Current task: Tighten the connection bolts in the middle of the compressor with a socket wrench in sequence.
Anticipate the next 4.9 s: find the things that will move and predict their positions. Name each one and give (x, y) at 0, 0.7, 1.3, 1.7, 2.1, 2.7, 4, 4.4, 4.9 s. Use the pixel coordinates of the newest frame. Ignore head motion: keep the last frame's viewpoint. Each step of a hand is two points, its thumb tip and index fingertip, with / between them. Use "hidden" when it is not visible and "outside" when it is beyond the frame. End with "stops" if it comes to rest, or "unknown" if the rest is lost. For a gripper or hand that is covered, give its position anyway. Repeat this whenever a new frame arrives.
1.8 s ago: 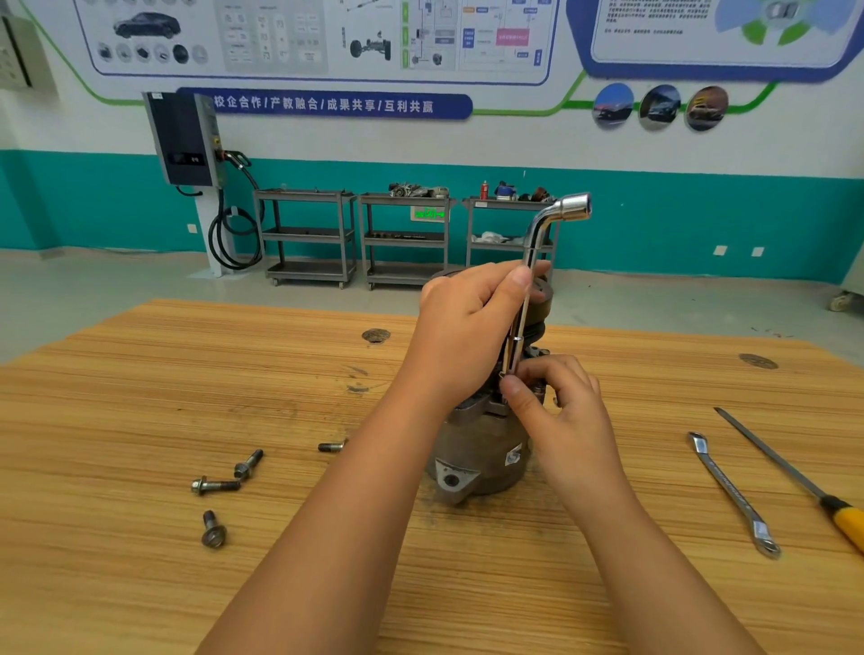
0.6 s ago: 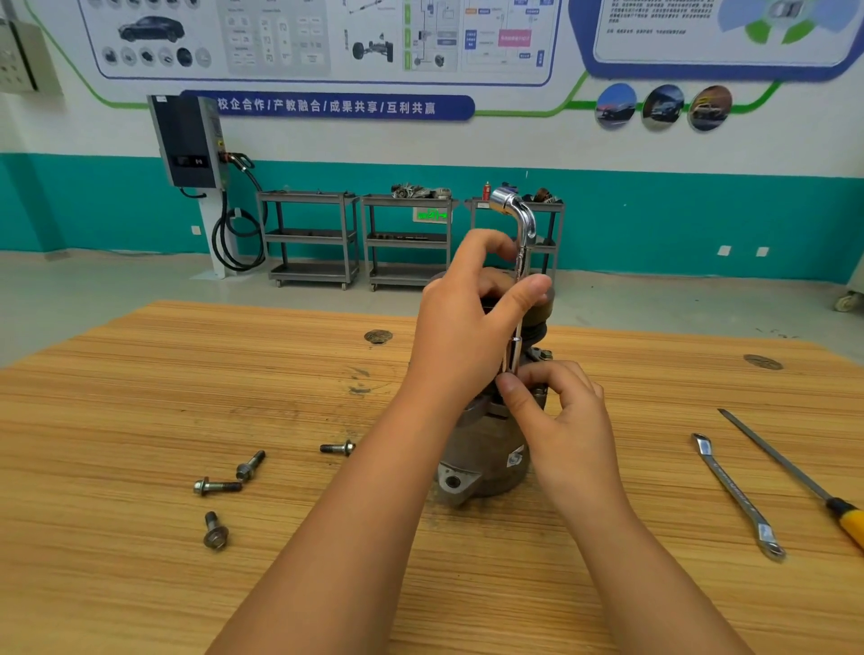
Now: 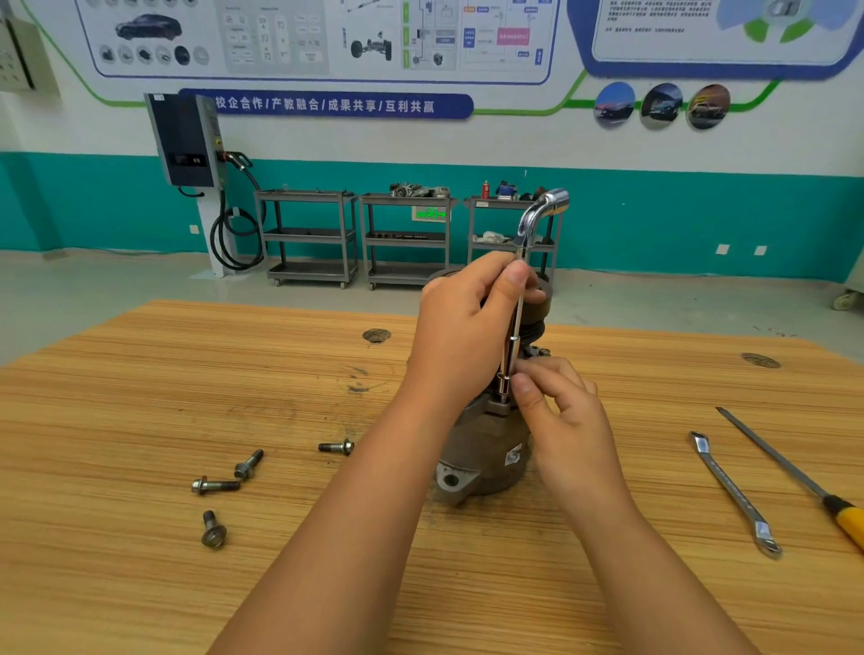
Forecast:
left hand: (518, 262)/(541, 281) (531, 274)/(533, 292) (525, 279)/(535, 291) (518, 274)/(543, 279) (511, 274)/(542, 283) (515, 274)/(542, 283) (524, 277)/(547, 283) (530, 279)/(532, 299) (524, 274)/(549, 283)
right hand: (507, 372)/(495, 363) (491, 379)/(495, 367) (495, 377)/(498, 373) (494, 379)/(495, 366) (495, 378)/(498, 374) (504, 376)/(494, 373) (493, 380)/(493, 375) stops

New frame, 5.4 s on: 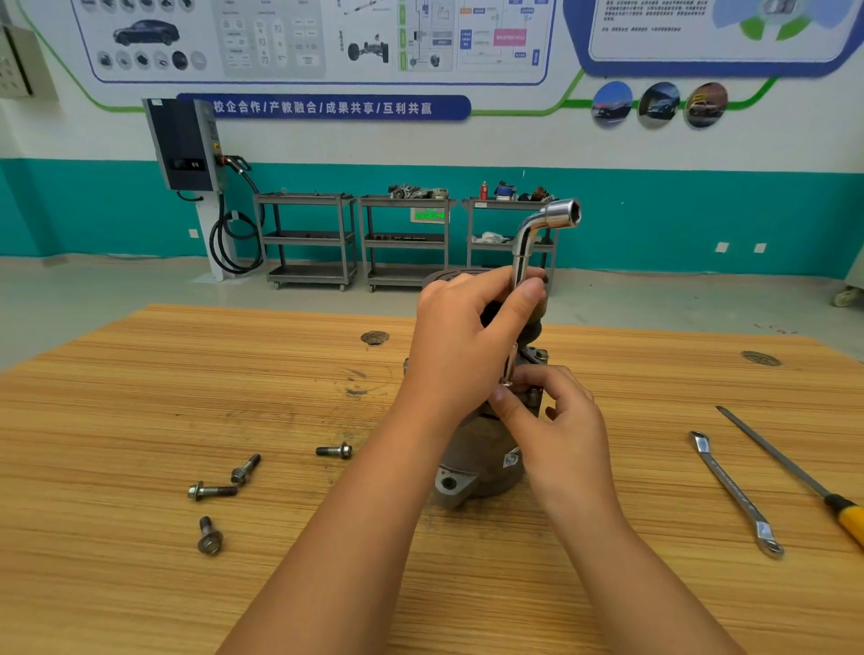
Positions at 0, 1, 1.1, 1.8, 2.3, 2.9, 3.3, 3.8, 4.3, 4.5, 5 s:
left hand: (531, 273)/(539, 291) (528, 266)/(541, 291) (523, 265)/(547, 281) (529, 273)/(545, 279) (514, 269)/(543, 284) (514, 269)/(543, 280) (544, 282)/(544, 290) (517, 273)/(545, 286) (535, 275)/(523, 237) (523, 270)/(529, 256) (535, 277)/(528, 251)

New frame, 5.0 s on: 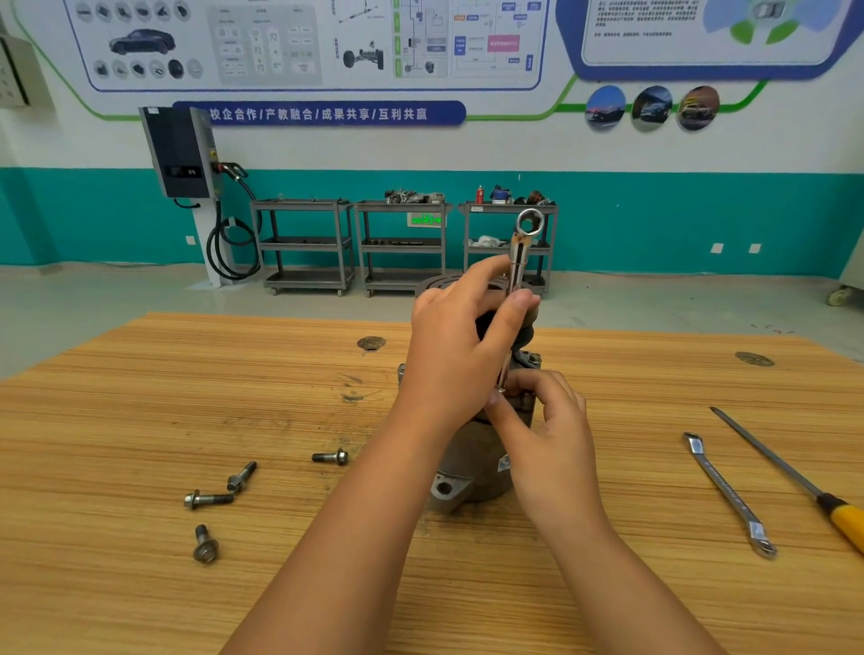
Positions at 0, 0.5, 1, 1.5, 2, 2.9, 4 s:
left hand: (525, 283)/(518, 257) (527, 285)/(521, 303) (510, 282)/(533, 299) (522, 286)/(500, 290) (508, 277)/(507, 299) (512, 278)/(515, 299) (512, 277)/(520, 300)

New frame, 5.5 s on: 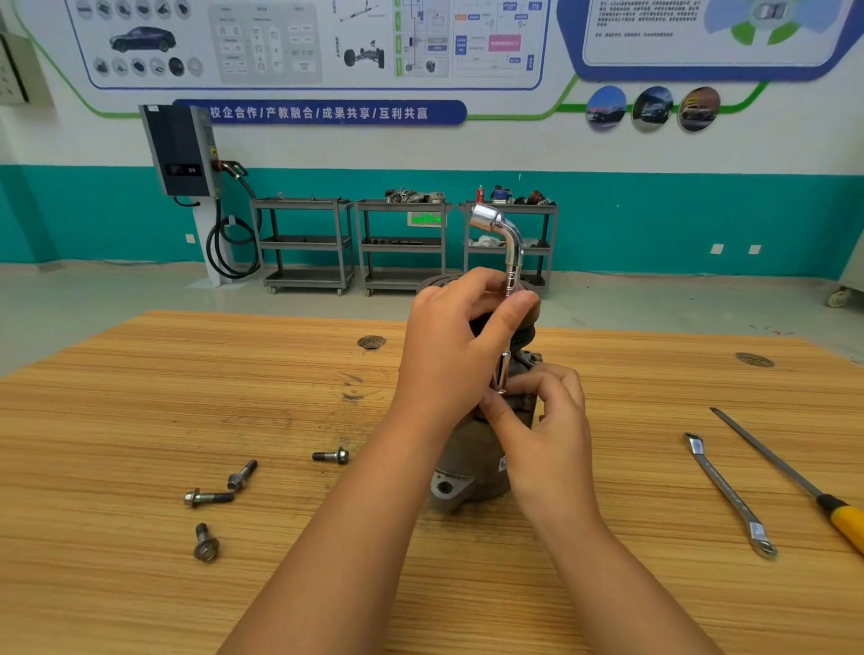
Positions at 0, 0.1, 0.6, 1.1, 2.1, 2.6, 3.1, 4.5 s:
left hand: (525, 287)/(519, 295) (520, 285)/(529, 295) (516, 282)/(531, 292) (512, 284)/(533, 296) (509, 285)/(539, 294) (503, 280)/(535, 287) (515, 284)/(535, 294) (515, 286)/(535, 295)
right hand: (472, 389)/(493, 388) (472, 390)/(493, 388) (471, 395)/(494, 389) (481, 387)/(483, 382) (475, 394)/(490, 389) (490, 384)/(485, 379) (475, 393)/(494, 393) (478, 390)/(487, 386)

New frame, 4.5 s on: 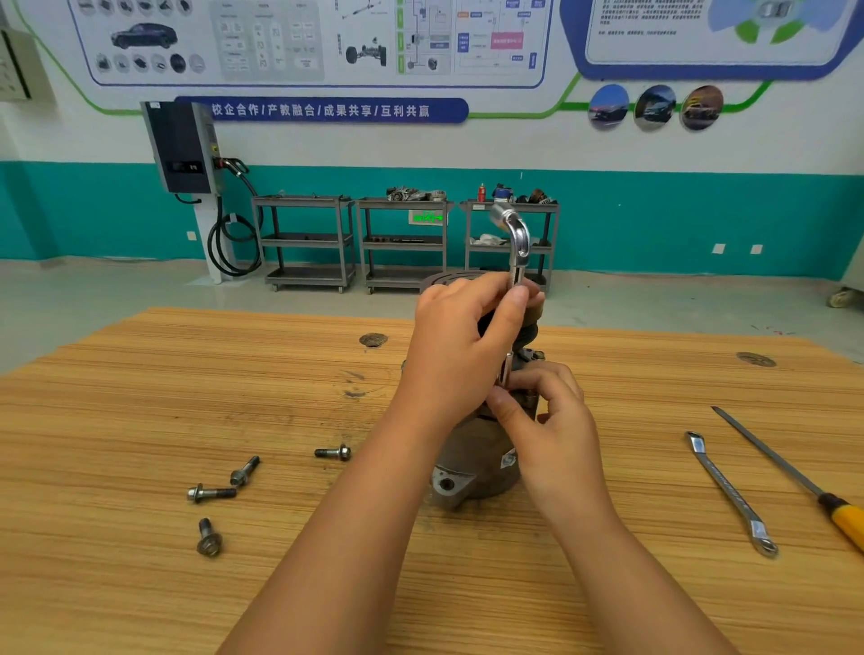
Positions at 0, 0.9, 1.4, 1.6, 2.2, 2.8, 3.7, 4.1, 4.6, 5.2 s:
chrome L-shaped socket wrench: (514, 300) (512, 304) (506, 305) (510, 305) (516, 309) (510, 307) (500, 307) (545, 291) (576, 302) (546, 302)
gray metal compressor with pulley: (479, 404) (479, 404) (479, 404) (479, 404) (479, 404) (479, 404) (479, 404) (479, 404) (482, 387) (480, 388)
left hand: (519, 283)/(539, 292) (531, 288)/(540, 285) (511, 274)/(539, 280) (519, 280)/(542, 283) (526, 220)/(533, 231) (478, 210)/(524, 245) (488, 189)/(528, 255) (502, 241)/(506, 251) (532, 331)/(434, 247) (542, 286)/(487, 229)
right hand: (481, 387)/(490, 383) (480, 386)/(490, 379) (488, 385)/(486, 376) (484, 387)/(487, 382) (481, 389)/(491, 388) (534, 371)/(493, 378) (491, 380)/(478, 389) (493, 371)/(490, 371) (527, 372)/(514, 384) (515, 381)/(513, 397)

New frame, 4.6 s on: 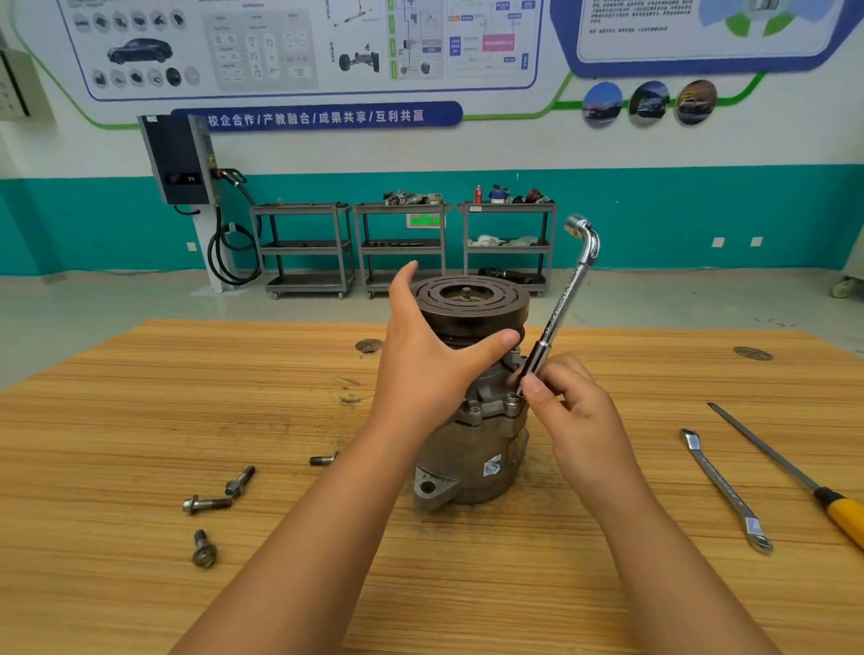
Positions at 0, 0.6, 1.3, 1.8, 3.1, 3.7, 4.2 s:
chrome L-shaped socket wrench: (562, 304) (532, 305) (512, 309) (520, 314) (521, 320) stops
left hand: (518, 335)/(420, 254) (523, 290)/(469, 235) (519, 244)/(532, 267) (556, 266)/(537, 271) (578, 222)/(553, 244) (576, 230)/(530, 258) (511, 223)/(519, 244)
right hand: (516, 375)/(503, 388) (503, 385)/(501, 401) (520, 372)/(495, 366) (504, 381)/(501, 379) (534, 368)/(506, 384) (507, 378)/(489, 372) (509, 377)/(492, 376)

